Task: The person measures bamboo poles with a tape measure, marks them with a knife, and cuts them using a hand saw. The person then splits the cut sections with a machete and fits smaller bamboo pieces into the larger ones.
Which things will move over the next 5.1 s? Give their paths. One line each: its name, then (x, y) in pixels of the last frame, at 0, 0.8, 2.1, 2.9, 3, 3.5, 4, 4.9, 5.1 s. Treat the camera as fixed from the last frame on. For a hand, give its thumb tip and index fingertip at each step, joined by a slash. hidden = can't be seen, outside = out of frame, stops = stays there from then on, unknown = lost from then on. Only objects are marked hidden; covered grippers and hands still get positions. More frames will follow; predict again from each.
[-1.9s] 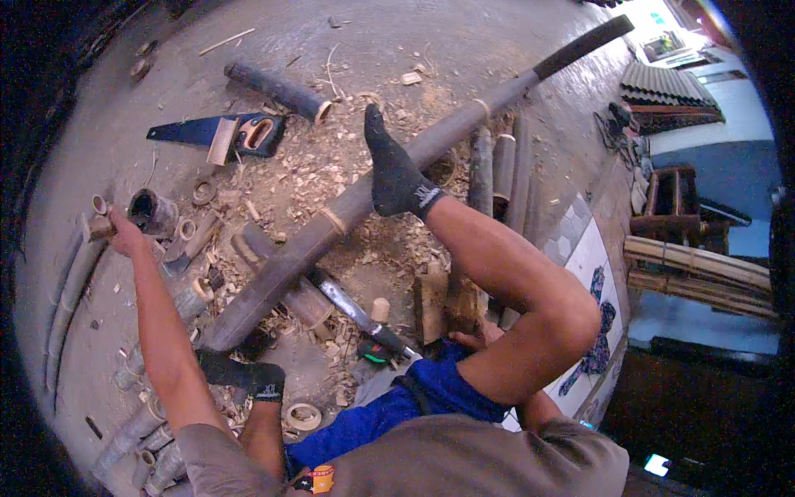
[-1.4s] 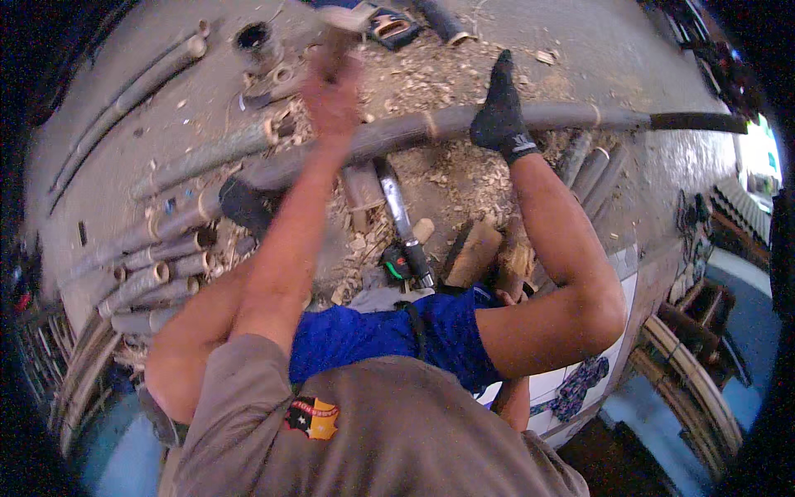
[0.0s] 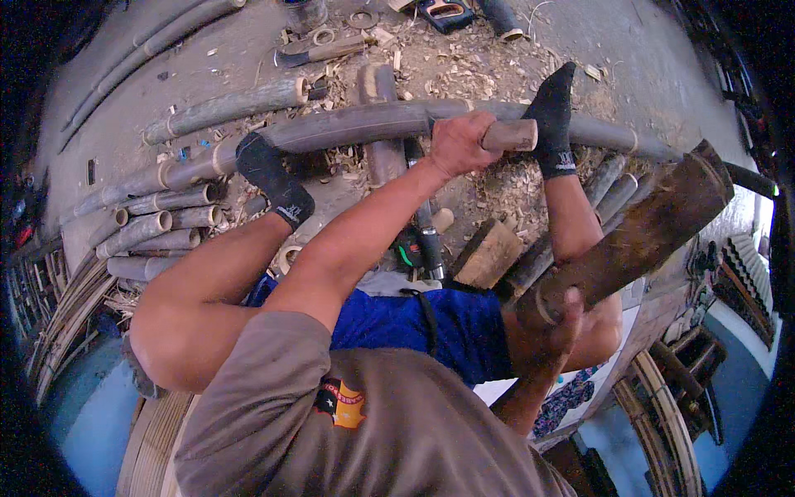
wooden-handled chisel: (489, 135) (451, 108) (426, 102) (433, 105) (435, 103) outside (205, 5) (279, 119) (284, 123)
thick frayed bamboo mallet: (627, 239) (621, 200) (654, 166) (543, 154) (583, 165) (573, 158) (532, 154) (471, 158) (469, 159)
left hand: (482, 145)/(475, 118) (465, 123)/(452, 99) (436, 116)/(420, 100) (442, 121)/(427, 104) (445, 122)/(429, 103) outside outside (294, 102)/(295, 108) (295, 106)/(296, 113)
right hand: (544, 276)/(568, 246) (527, 233)/(552, 198) (518, 169)/(545, 135) (530, 198)/(540, 168) (556, 208)/(565, 180) (542, 211)/(555, 180) (506, 194)/(531, 172) (445, 226)/(483, 184) (442, 225)/(481, 183)

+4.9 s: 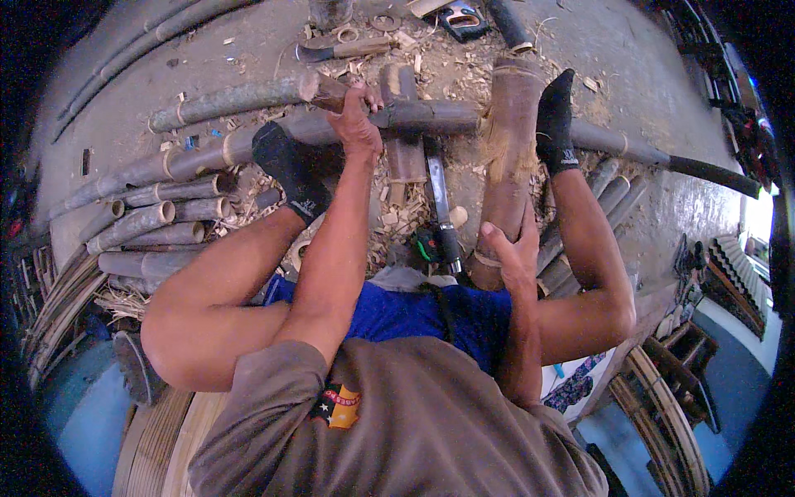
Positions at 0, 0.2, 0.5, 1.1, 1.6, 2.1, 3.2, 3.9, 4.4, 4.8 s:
wooden-handled chisel: (340, 99) (345, 104) (334, 106) (336, 113) (356, 107) hidden (353, 110) (523, 148) (494, 119) (485, 115)
thick frayed bamboo mallet: (508, 171) (505, 172) (492, 168) (303, 18) hidden (99, 71) (350, 59) (627, 184) (603, 174) (530, 156)
left hand: (359, 87)/(357, 92) (360, 90)/(358, 97) (357, 92)/(357, 98) (366, 104)/(353, 95) (373, 105)/(365, 99) (361, 101)/(355, 94) (363, 105)/(360, 98) (530, 158)/(524, 131) (503, 137)/(496, 106) (500, 125)/(491, 102)
right hand: (487, 225)/(520, 195) (484, 224)/(517, 194) (478, 224)/(510, 194) (370, 108)/outside (298, 97)/(242, 11) (314, 113)/(253, 29) (449, 106)/(426, 27) (576, 236)/(599, 210) (563, 230)/(587, 206) (518, 196)/(545, 182)

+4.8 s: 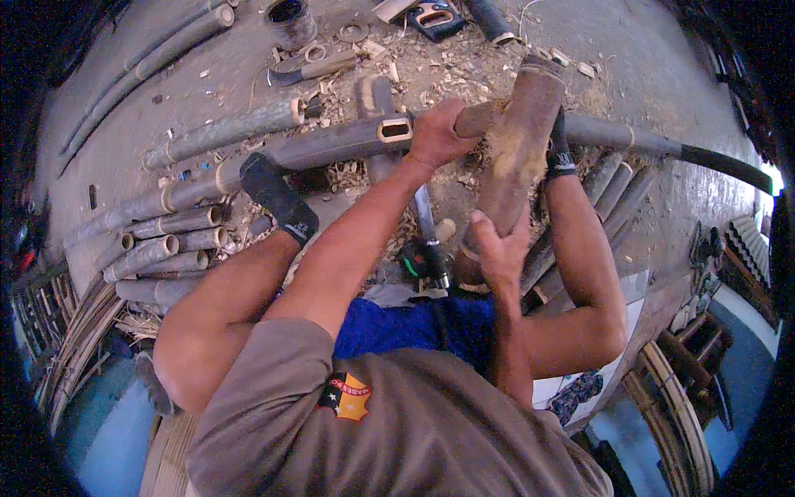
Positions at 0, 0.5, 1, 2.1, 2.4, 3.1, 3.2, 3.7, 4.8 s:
wooden-handled chisel: (462, 123) (457, 122) (478, 126) (339, 113) (341, 120) (342, 127) (342, 128) (467, 100) (464, 122)
thick frayed bamboo mallet: (512, 168) (613, 182) (523, 174) (361, 73) (214, 115) (275, 125) (281, 120) (491, 46) (571, 156)
left hand: (481, 133)/(467, 108) (474, 137)/(459, 117) (468, 135)/(457, 112) (349, 103)/(343, 99) (342, 112)/(334, 97) (342, 120)/(349, 107) (346, 117)/(347, 106) (484, 112)/(465, 84) (487, 138)/(468, 117)
right hand: (498, 215)/(531, 193) (555, 217)/(557, 183) (506, 214)/(519, 188) (395, 160)/(408, 41) (338, 149)/(257, 71) (346, 143)/(278, 84) (345, 136)/(275, 82) (479, 122)/(518, 32) (545, 202)/(574, 172)

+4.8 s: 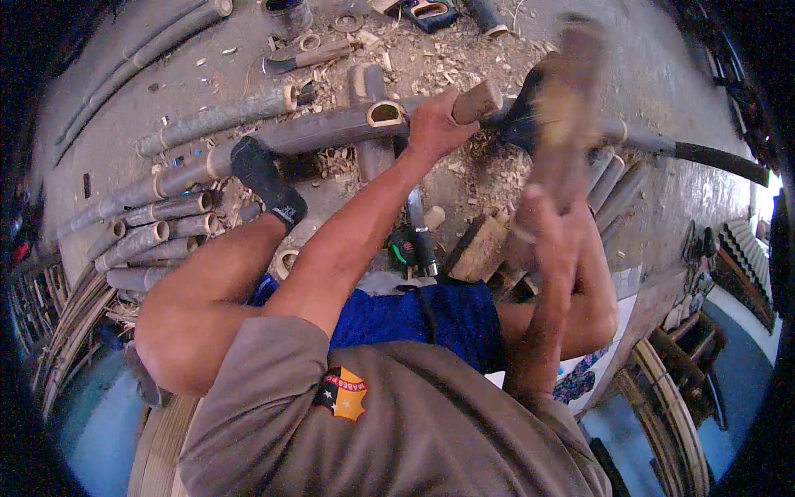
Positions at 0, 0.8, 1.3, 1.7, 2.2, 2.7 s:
wooden-handled chisel: (457, 111) (458, 119) (464, 126) (400, 91) outside (256, 38)
thick frayed bamboo mallet: (562, 143) (666, 193) (505, 178) (562, 198) (532, 175) (532, 153)
left hand: (480, 127)/(461, 106) (474, 136)/(456, 116) (467, 138)/(453, 120) (436, 93)/(423, 78) outside (270, 22)/(273, 28)
right hand: (535, 186)/(565, 160) (587, 191)/(593, 177) (525, 210)/(546, 185) (544, 231)/(574, 202) (518, 207)/(546, 188) (486, 221)/(540, 187)

